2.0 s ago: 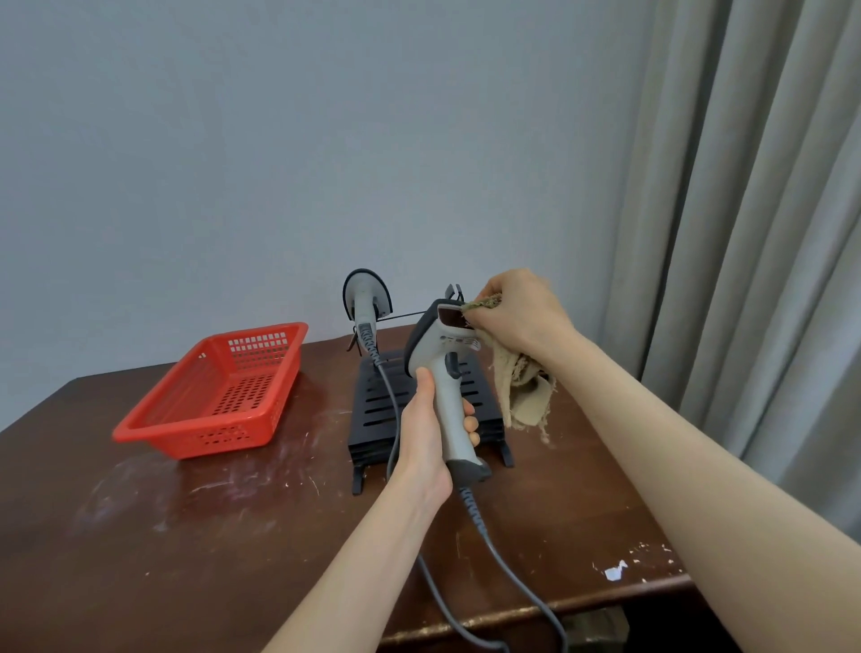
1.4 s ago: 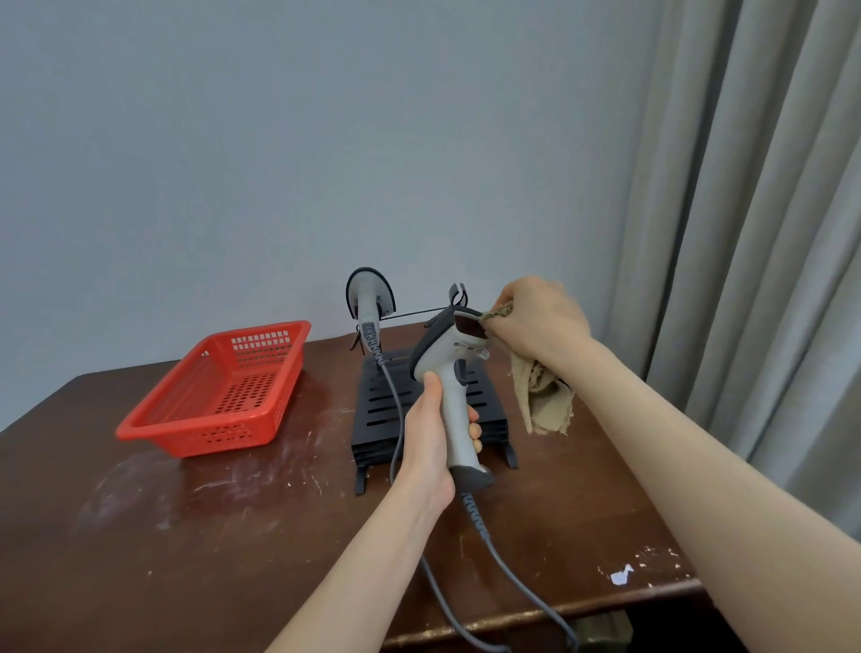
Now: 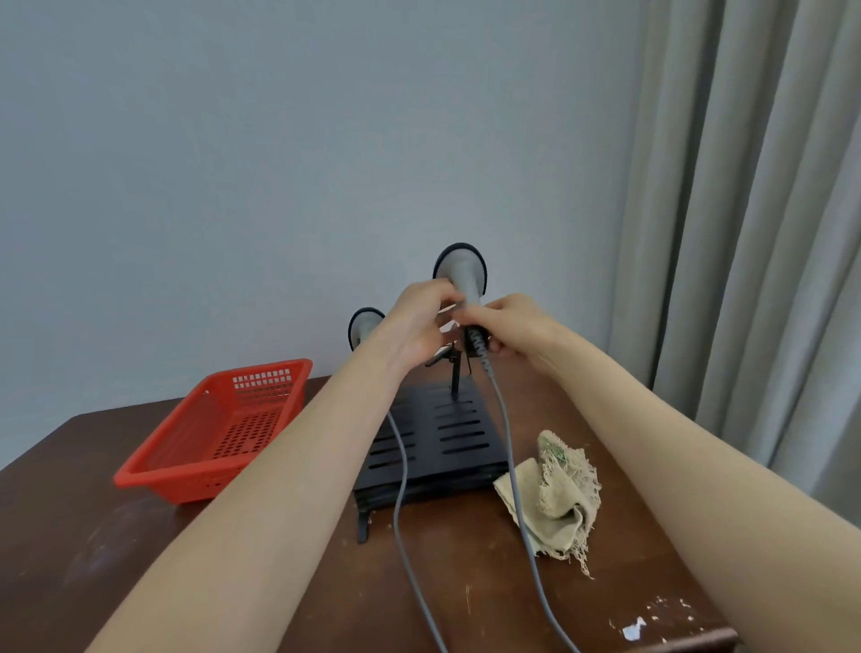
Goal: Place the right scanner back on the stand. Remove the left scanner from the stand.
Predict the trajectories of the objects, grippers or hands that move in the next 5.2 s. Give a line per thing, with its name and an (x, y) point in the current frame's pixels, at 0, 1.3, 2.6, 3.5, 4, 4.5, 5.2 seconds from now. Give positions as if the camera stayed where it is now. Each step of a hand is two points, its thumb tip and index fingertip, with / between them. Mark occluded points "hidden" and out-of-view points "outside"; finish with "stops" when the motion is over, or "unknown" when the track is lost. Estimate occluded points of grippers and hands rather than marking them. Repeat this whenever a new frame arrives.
gray barcode scanner with black handle base: (465, 288) (457, 314) (454, 325) stops
left hand: (459, 306)/(465, 292) (459, 373)/(444, 372) (453, 372)/(440, 370) (390, 335)/(391, 305) (318, 335)/(318, 321) (391, 399)/(365, 377) (367, 391)/(366, 381)
right hand: (451, 318)/(461, 340) (454, 333)/(455, 345) (450, 339)/(461, 310) (440, 351)/(463, 314) (400, 316)/(415, 292) (348, 348)/(370, 354) (354, 357)/(381, 332)

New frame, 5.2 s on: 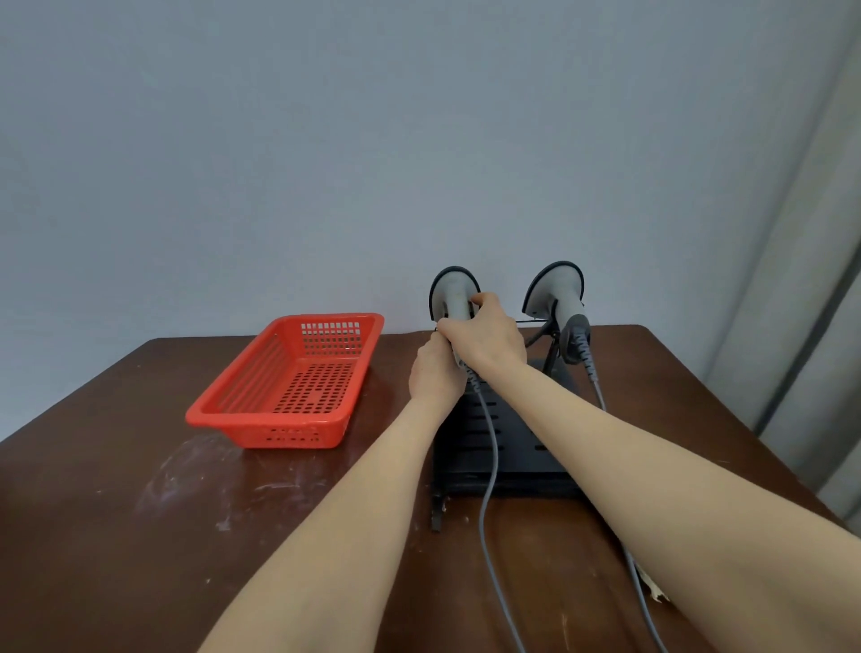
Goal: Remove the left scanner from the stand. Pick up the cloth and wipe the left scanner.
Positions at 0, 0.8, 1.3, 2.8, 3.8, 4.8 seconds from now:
gray barcode scanner with all-gray handle: (457, 302) (470, 275) (505, 290) (576, 421) (564, 424) (551, 428)
left hand: (447, 362)/(445, 349) (463, 356)/(444, 346) (443, 346)/(429, 330) (488, 332)/(487, 335) (363, 341)/(391, 339) (316, 339)/(400, 360)
right hand: (443, 323)/(472, 297) (458, 290)/(469, 279) (497, 311)/(495, 323) (542, 398)/(504, 430) (529, 408)/(509, 438) (512, 419)/(499, 445)

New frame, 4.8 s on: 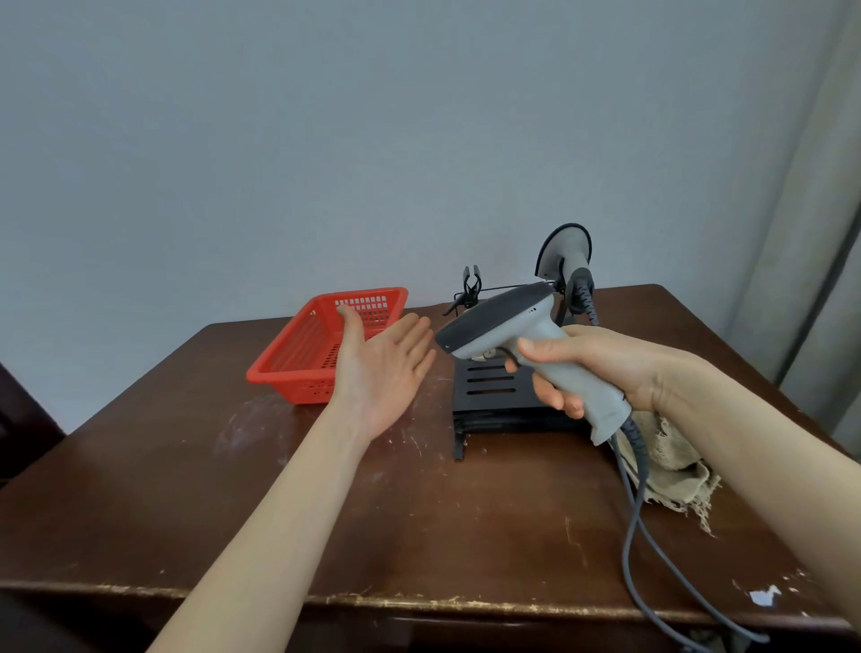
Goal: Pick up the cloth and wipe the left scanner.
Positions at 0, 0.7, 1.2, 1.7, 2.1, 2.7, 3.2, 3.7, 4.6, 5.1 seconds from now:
gray barcode scanner with all-gray handle: (531, 339) (529, 337) (530, 338) (533, 336) (549, 322) (641, 307) (677, 301) (562, 295) (528, 308) (526, 306)
beige frayed cloth: (670, 464) (670, 464) (670, 464) (670, 464) (670, 464) (670, 464) (670, 464) (675, 462) (651, 439) (667, 434)
left hand: (348, 297)/(420, 318) (354, 295)/(423, 316) (357, 295)/(438, 318) (357, 289)/(435, 316) (376, 286)/(423, 295) (630, 322)/(642, 329) (713, 330)/(693, 313) (572, 324)/(575, 320) (547, 326)/(540, 326) (546, 325)/(534, 325)
right hand: (508, 345)/(502, 373) (505, 343)/(505, 382) (505, 345)/(500, 374) (508, 341)/(503, 371) (537, 308)/(511, 339) (640, 264)/(607, 307) (678, 264)/(642, 303) (628, 439)/(661, 394) (626, 399)/(647, 387) (702, 387)/(690, 361)

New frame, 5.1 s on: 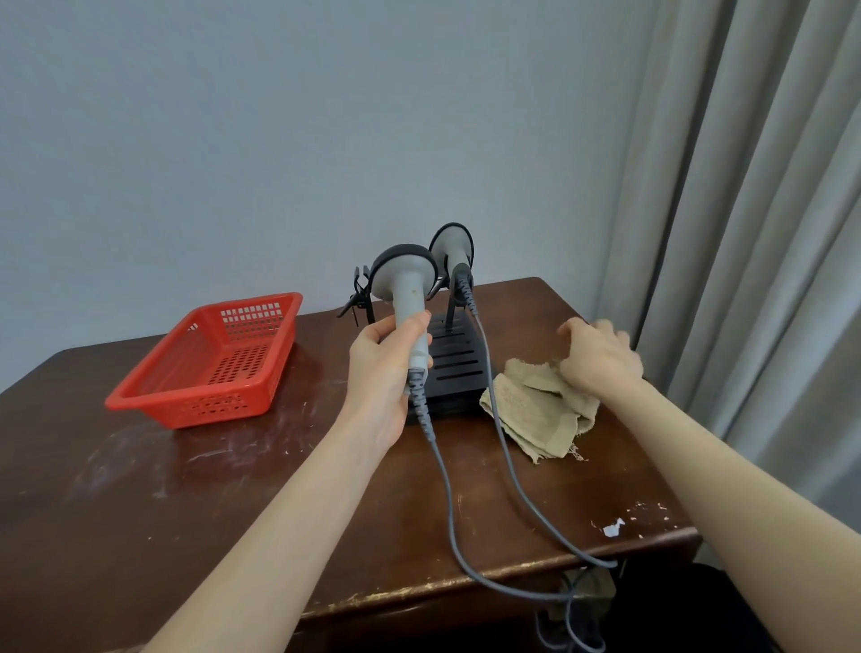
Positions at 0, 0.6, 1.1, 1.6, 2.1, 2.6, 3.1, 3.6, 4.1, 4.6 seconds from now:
gray barcode scanner with all-gray handle: (409, 300) (408, 299) (410, 299) (407, 298) (411, 299) (412, 305) (410, 309) (404, 309) (400, 312) (394, 312)
beige frayed cloth: (542, 405) (546, 412) (552, 405) (543, 407) (458, 311) (448, 320) (443, 320) (441, 322) (438, 325) (433, 325)
left hand: (427, 316)/(420, 317) (426, 315)/(421, 317) (428, 315)/(423, 318) (432, 319)/(427, 318) (422, 315)/(430, 323) (397, 306)/(427, 321) (395, 314)/(423, 324) (370, 303)/(426, 323) (359, 303)/(416, 322) (361, 299)/(419, 321)
right hand: (568, 361)/(559, 340) (522, 393)/(527, 386) (578, 364)/(572, 333) (527, 390)/(534, 382) (448, 287)/(424, 265) (432, 295)/(405, 282) (428, 292)/(397, 283) (426, 294)/(393, 285) (425, 297)/(389, 282) (421, 298)/(386, 280)

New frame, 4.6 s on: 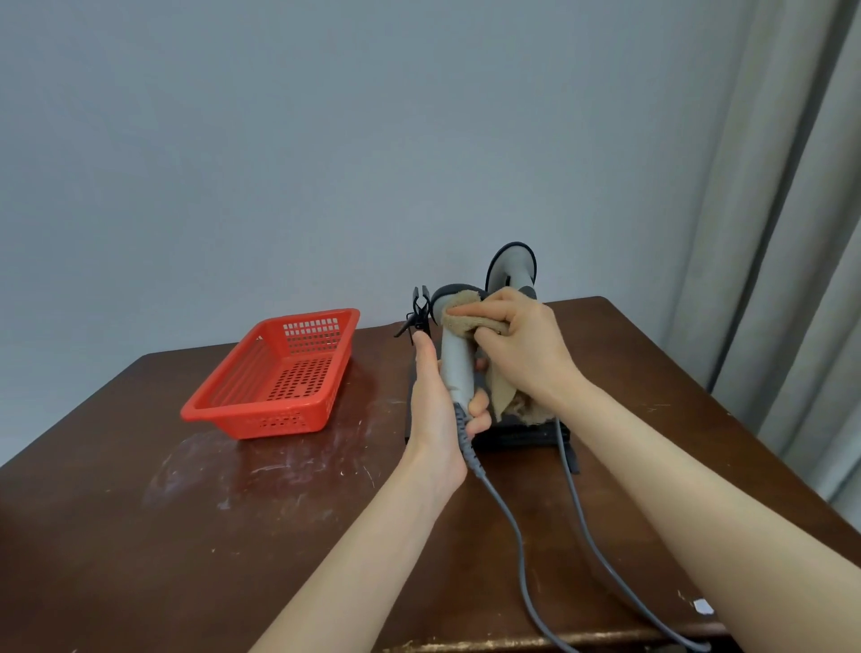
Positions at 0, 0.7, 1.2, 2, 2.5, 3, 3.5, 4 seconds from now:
gray barcode scanner with all-gray handle: (456, 341) (450, 323) (457, 330) (442, 324) (445, 321) (454, 318) (468, 311) (468, 314)
beige frayed cloth: (500, 361) (505, 355) (508, 364) (497, 381) (500, 366) (507, 359) (521, 353) (530, 392)
left hand: (423, 327)/(482, 351) (436, 338)/(462, 343) (434, 337)/(460, 350) (420, 345)/(451, 352) (425, 340)/(458, 346) (437, 338)/(468, 344) (448, 334)/(481, 341) (439, 337)/(472, 338)
right hand: (484, 326)/(448, 306) (493, 309)/(464, 289) (483, 321)/(454, 308) (465, 346)/(433, 344) (473, 333)/(436, 328) (480, 319)/(446, 312) (507, 310)/(470, 292) (489, 348)/(455, 348)

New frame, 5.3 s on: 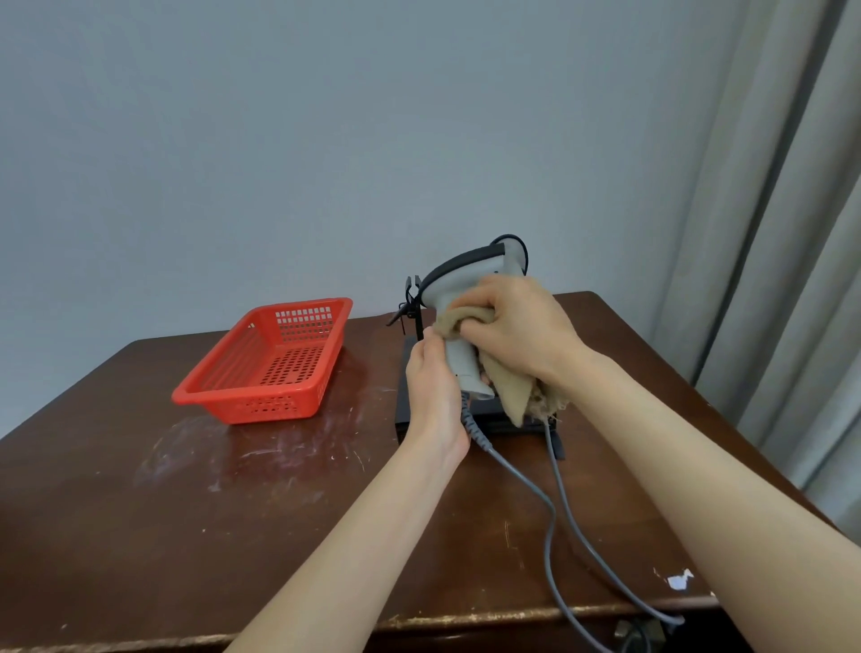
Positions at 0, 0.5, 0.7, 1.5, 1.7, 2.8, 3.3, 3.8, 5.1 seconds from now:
gray barcode scanner with all-gray handle: (453, 310) (458, 311) (452, 312) (461, 306) (456, 305) (473, 304) (480, 309) (479, 313) (472, 326)
beige frayed cloth: (502, 368) (510, 351) (522, 390) (518, 349) (519, 358) (515, 371) (524, 359) (520, 364) (520, 388)
left hand: (431, 326)/(459, 326) (436, 327)/(463, 330) (429, 332)/(459, 333) (433, 335)/(476, 339) (433, 321)/(472, 332) (483, 327)/(484, 340) (475, 332)/(501, 348) (444, 324)/(495, 339) (433, 319)/(499, 349)
right hand: (464, 319)/(437, 324) (479, 305)/(452, 299) (467, 346)/(444, 351) (510, 302)/(480, 285) (507, 306)/(476, 291) (489, 314)/(490, 310) (509, 299)/(487, 291) (497, 314)/(467, 300) (488, 336)/(449, 336)

